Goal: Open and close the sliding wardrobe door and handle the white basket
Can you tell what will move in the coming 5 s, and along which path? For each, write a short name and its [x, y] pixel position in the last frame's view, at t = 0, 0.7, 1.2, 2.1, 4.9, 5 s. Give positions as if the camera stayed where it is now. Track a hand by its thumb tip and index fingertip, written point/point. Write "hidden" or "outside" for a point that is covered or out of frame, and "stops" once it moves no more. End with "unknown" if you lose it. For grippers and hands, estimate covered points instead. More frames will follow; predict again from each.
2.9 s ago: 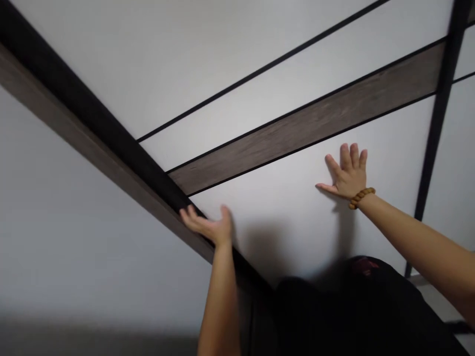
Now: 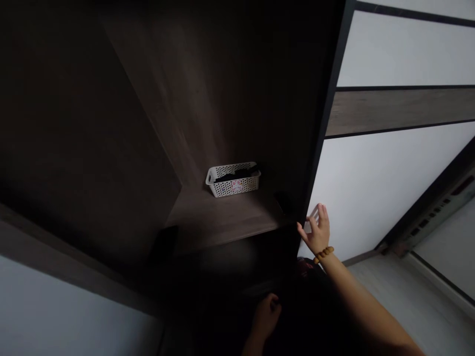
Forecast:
white sliding wardrobe door with brown stripe: [423, 107] [394, 109] outside stops
white perforated plastic basket: [234, 181] [234, 181] [234, 181] [229, 177] [265, 247] [265, 247]
black folded umbrella: [237, 175] [237, 175] [237, 175] [237, 175] outside outside
left hand: [277, 307]/[280, 302] [274, 300]/[277, 293] [232, 241]/[233, 237] [217, 183]/[210, 183] outside outside
right hand: [299, 223]/[304, 221] [315, 223]/[322, 219] [310, 219]/[321, 210] [244, 179]/[249, 177] unknown

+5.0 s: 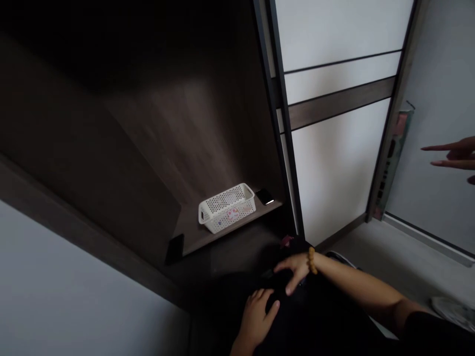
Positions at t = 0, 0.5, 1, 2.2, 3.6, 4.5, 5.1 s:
white sliding wardrobe door with brown stripe: [345, 101] [344, 103] [344, 103] [315, 113] [290, 122] [285, 122] [280, 124]
black folded umbrella: [281, 283] [268, 287] [267, 286] hidden hidden hidden hidden
left hand: [276, 301]/[277, 295] [259, 296]/[264, 295] [258, 294]/[261, 286] [265, 298]/[269, 296] [235, 185]/[221, 166] [231, 178]/[205, 164] [230, 177]/[201, 165]
right hand: [278, 274]/[271, 256] [278, 174]/[292, 157] [276, 182]/[285, 161] [251, 211]/[246, 186] [305, 162]/[309, 143] stops

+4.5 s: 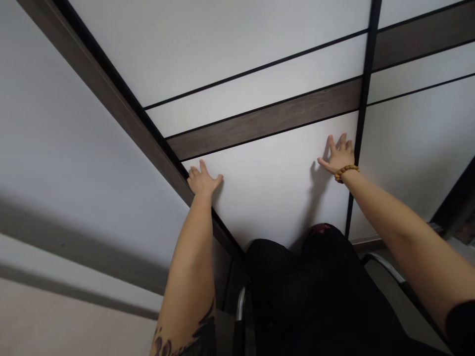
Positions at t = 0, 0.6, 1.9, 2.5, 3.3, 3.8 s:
right hand: [317, 159]/[331, 136] [313, 160]/[325, 137] [334, 90]/[358, 27] [297, 153]/[310, 117] [300, 155]/[315, 118] [306, 155]/[323, 125]

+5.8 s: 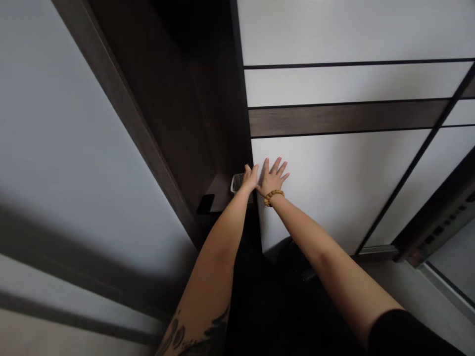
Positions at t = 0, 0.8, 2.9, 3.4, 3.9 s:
white sliding wardrobe door with brown stripe: [350, 117] [353, 117] [386, 115] [337, 165] [337, 165]
white perforated plastic basket: [238, 184] [238, 184] [238, 184] [238, 184] [239, 172]
black folded umbrella: hidden [294, 283] [282, 287] [255, 184] [249, 162]
left hand: [256, 166]/[249, 164] [287, 307]/[283, 273] [264, 305]/[274, 274] [248, 191]/[243, 174] [242, 186]/[231, 177]
right hand: [253, 185]/[268, 160] [267, 182]/[285, 160] [313, 197]/[324, 185] [264, 189]/[261, 176] [255, 182]/[263, 168]

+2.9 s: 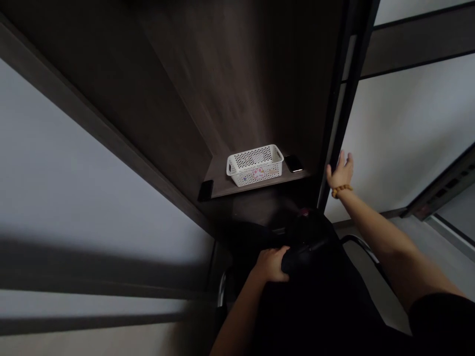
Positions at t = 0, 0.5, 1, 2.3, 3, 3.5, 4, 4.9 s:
white sliding wardrobe door with brown stripe: [434, 42] [356, 125] [356, 125] [356, 125] [356, 125] [424, 32] outside [454, 38]
white perforated plastic basket: [255, 166] [255, 166] [238, 150] [241, 139] [238, 143] stops
black folded umbrella: [301, 257] [257, 162] [246, 139] stops
left hand: [289, 279]/[293, 249] [252, 170]/[243, 152] [243, 166]/[229, 159] [240, 143]/[228, 139] [243, 169]/[237, 165] [244, 176]/[235, 171] [259, 179]/[255, 166] [297, 130]/[303, 105]
right hand: [326, 167]/[337, 153] [269, 166]/[264, 152] [257, 159]/[263, 143] unknown

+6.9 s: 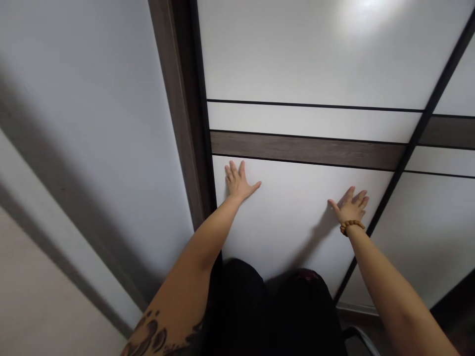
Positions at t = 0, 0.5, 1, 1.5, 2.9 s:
white sliding wardrobe door with brown stripe: [308, 150] [303, 149] [292, 147] [289, 146] [320, 146]
left hand: [259, 183]/[241, 162] [254, 187]/[237, 163] [250, 185]/[232, 163] [249, 185]/[231, 162] [267, 112]/[232, 23]

